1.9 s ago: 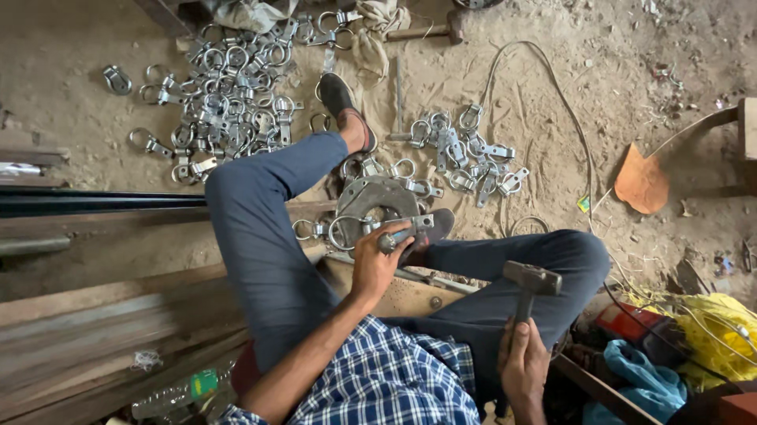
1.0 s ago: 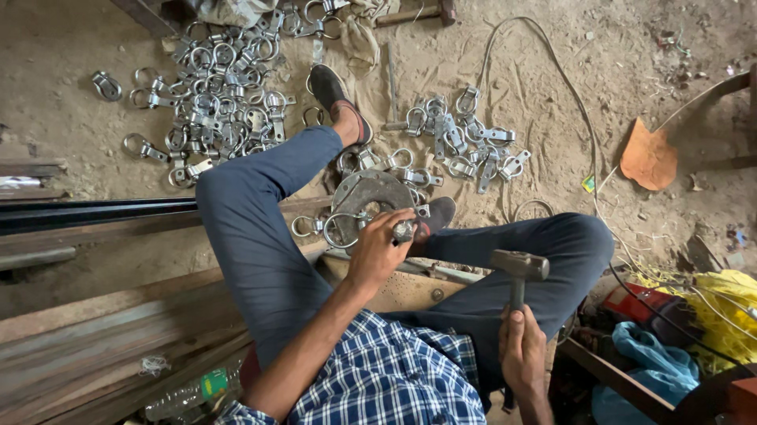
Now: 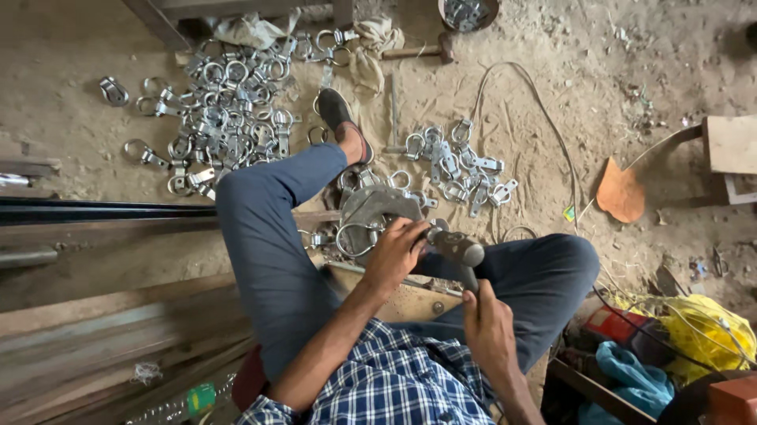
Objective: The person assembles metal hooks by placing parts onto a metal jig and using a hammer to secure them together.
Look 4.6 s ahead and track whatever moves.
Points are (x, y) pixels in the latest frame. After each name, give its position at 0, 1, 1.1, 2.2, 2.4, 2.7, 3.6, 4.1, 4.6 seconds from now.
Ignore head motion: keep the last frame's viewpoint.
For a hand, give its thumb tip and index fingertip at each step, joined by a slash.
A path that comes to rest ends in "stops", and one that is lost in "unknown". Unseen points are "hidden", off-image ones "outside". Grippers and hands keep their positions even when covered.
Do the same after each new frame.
small steel sledge hammer: (466, 272) (674, 352) (640, 348) (497, 285) (479, 262) (457, 215) (464, 205) (450, 215) (449, 202)
steel punch with mushroomed head: (427, 234) (428, 232) (431, 229) (363, 219) (362, 234) (360, 174) (341, 196) (338, 210) (334, 210)
shiny metal hook with ring and flat strap: (373, 235) (373, 235) (373, 235) (403, 231) (396, 230) (394, 225) (403, 230) (403, 223) (401, 217)
dark round iron jig with center hole: (380, 215) (380, 215) (380, 215) (380, 215) (380, 215) (391, 214) stops
left hand: (428, 242)/(429, 223) (426, 241)/(428, 221) (426, 240)/(430, 220) (371, 232)/(357, 220) (371, 243)/(358, 247) (392, 189)/(369, 182) (367, 215)/(355, 195) (360, 215)/(357, 222) (358, 212)/(356, 218)
right hand: (466, 289)/(473, 292) (543, 315)/(544, 314) (523, 314)/(530, 305) (470, 303)/(478, 311) (448, 283)/(463, 282) (421, 238)/(448, 223) (429, 232)/(454, 220) (422, 219)/(431, 223) (422, 209)/(440, 214)

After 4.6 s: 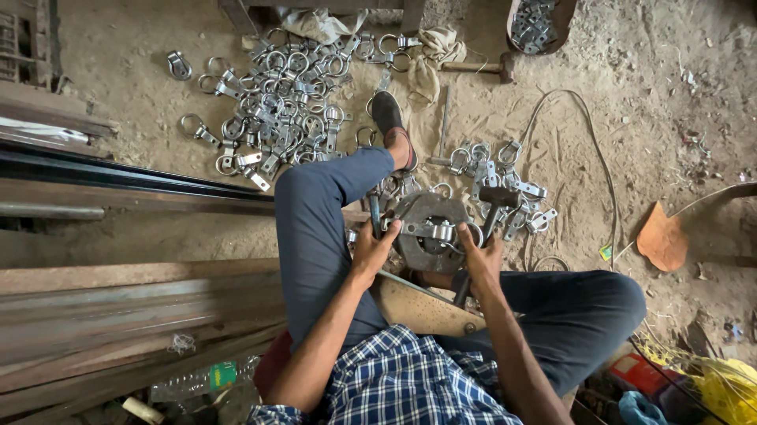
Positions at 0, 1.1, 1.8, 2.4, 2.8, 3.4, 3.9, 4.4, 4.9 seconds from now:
small steel sledge hammer: (490, 224) (522, 227) (556, 320) (559, 313) (554, 310) (476, 284) (460, 271) (544, 322) (549, 317)
steel punch with mushroomed head: (375, 216) (355, 214) (372, 247) (387, 249) (396, 244) (407, 240) (401, 250) (362, 247) (369, 239)
left hand: (399, 222)/(395, 226) (359, 223)/(366, 221) (386, 251)/(382, 241) (397, 250)/(396, 236) (403, 248)/(405, 233) (406, 250)/(406, 232) (415, 251)/(413, 234) (377, 251)/(377, 247) (383, 247)/(381, 243)
right hand: (462, 227)/(478, 234) (485, 235)/(500, 238) (524, 341)/(529, 343) (525, 333)/(536, 335) (555, 328)/(533, 329) (480, 312)/(484, 319) (473, 304)/(483, 284) (542, 344)/(532, 359) (544, 339)/(531, 354)

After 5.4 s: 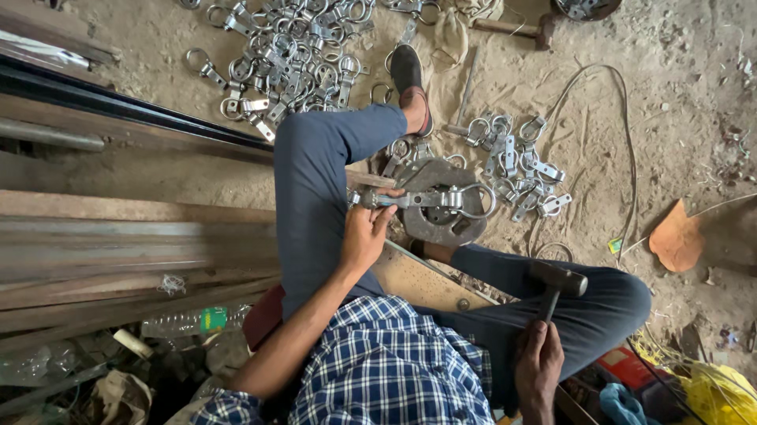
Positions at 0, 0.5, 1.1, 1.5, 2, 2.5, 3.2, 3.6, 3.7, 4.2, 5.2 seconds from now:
small steel sledge hammer: (549, 302) (548, 303) (498, 267) (461, 247) (545, 312) (551, 308) (537, 300) (552, 255) (659, 327) (525, 284) (526, 299)
steel punch with mushroomed head: (381, 201) (401, 206) (418, 205) (413, 211) (378, 199) (385, 195) (411, 203) (413, 201) (414, 199) (398, 195) (383, 195)
left hand: (394, 204)/(396, 195) (407, 214)/(412, 197) (413, 211)/(415, 191) (411, 213)/(412, 194) (390, 203)/(393, 191) (396, 202)/(400, 191) (407, 212)/(412, 194) (409, 209)/(410, 193) (411, 210)/(411, 196) (403, 201)/(410, 185) (388, 201)/(394, 186)
right hand: (541, 321)/(524, 334) (545, 323)/(527, 336) (501, 298)/(493, 297) (475, 288)/(480, 273) (547, 334)/(538, 342) (551, 329)/(535, 342) (535, 324)/(528, 332) (522, 279)/(526, 267) (511, 264)/(514, 257) (524, 313)/(525, 314) (525, 323)/(509, 336)

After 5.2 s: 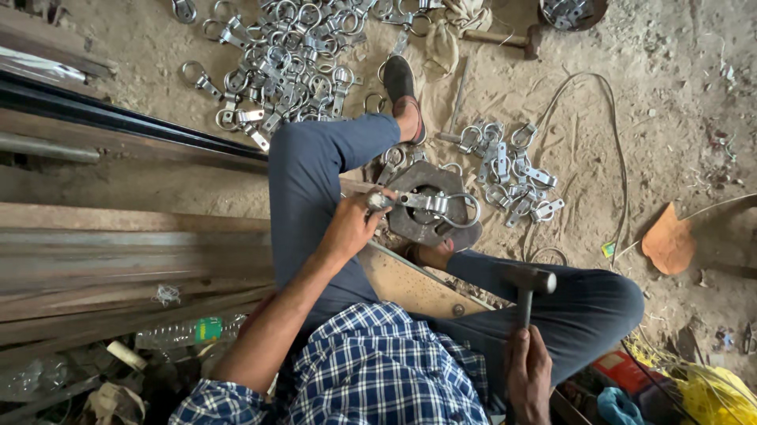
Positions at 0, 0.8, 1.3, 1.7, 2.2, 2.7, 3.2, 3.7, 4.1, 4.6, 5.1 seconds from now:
small steel sledge hammer: (524, 305) (445, 229) (530, 287) (537, 303) (534, 308) (528, 303) (521, 302) (495, 224) (436, 253) (510, 290) (545, 291)
steel punch with mushroomed head: (381, 203) (372, 184) (366, 173) (371, 186) (364, 196) (377, 191) (394, 196) (401, 197) (400, 205) (354, 152) (373, 156)
left hand: (386, 209)/(392, 194) (398, 210)/(391, 204) (373, 181)/(378, 175) (384, 199)/(382, 193) (378, 201)/(381, 192) (384, 197)/(389, 187) (392, 202)/(394, 188) (396, 204)/(397, 187) (393, 207)/(396, 191) (368, 157)/(373, 149) (375, 152)/(389, 150)
right hand: (524, 328)/(508, 342) (475, 268)/(475, 266) (531, 315)/(521, 329) (537, 328)/(520, 338) (535, 329)/(518, 336) (531, 327)/(512, 332) (523, 325)/(508, 332) (496, 268)/(501, 257) (439, 286)/(451, 270) (513, 316)/(507, 323) (540, 316)/(523, 330)

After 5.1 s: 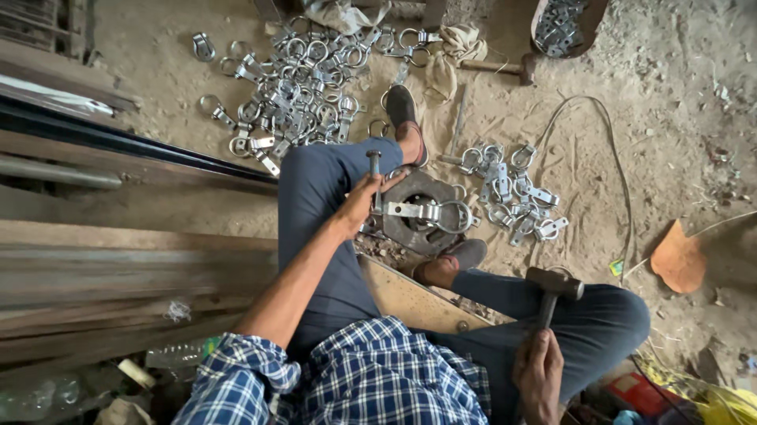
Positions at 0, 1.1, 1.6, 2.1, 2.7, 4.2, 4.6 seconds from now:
small steel sledge hammer: (548, 308) (526, 304) (532, 304) (531, 304) (512, 298) (550, 331) (539, 326)
steel punch with mushroomed head: (376, 179) (359, 170) (368, 219) (378, 218) (386, 220) (368, 197) (373, 196)
left hand: (378, 176)/(392, 173) (368, 181)/(374, 181) (382, 225)/(383, 215) (389, 225)/(388, 215) (386, 227)/(394, 210) (369, 196)/(375, 197) (374, 197)/(380, 197)
right hand: (544, 333)/(528, 348) (529, 325)/(513, 339) (534, 325)/(517, 338) (533, 326)/(515, 338) (511, 323)/(506, 333) (546, 358)/(529, 359) (541, 356)/(523, 356)

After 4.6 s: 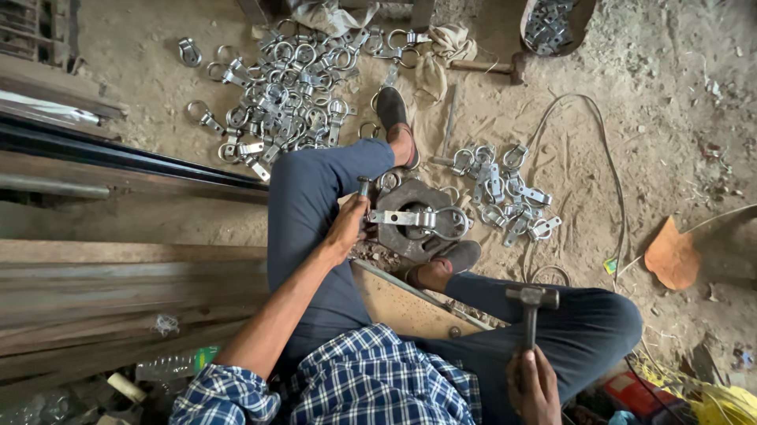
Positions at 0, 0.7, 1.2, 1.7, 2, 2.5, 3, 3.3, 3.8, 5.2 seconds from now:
small steel sledge hammer: (530, 323) (530, 318) (532, 322) (531, 324) (522, 320) (601, 285) (466, 257) (522, 306) (525, 311) (505, 279)
steel punch with mushroomed head: (363, 197) (367, 202) (362, 219) (374, 221) (386, 221) (394, 218) (388, 214) (361, 217) (373, 220) (373, 244)
left hand: (363, 198)/(370, 198) (366, 200)/(375, 204) (374, 222)/(374, 215) (383, 225)/(382, 216) (393, 227)/(395, 212) (392, 227)/(393, 215) (390, 222)/(390, 209) (374, 219)/(373, 209) (381, 225)/(380, 216) (377, 262)/(374, 255)
right hand: (532, 353)/(515, 354) (532, 342)/(518, 349) (534, 345)/(517, 355) (531, 346)/(517, 359) (525, 343)/(511, 357) (475, 286)/(482, 285) (470, 291)/(472, 289) (524, 333)/(510, 350) (530, 334)/(511, 345) (507, 301)/(496, 318)

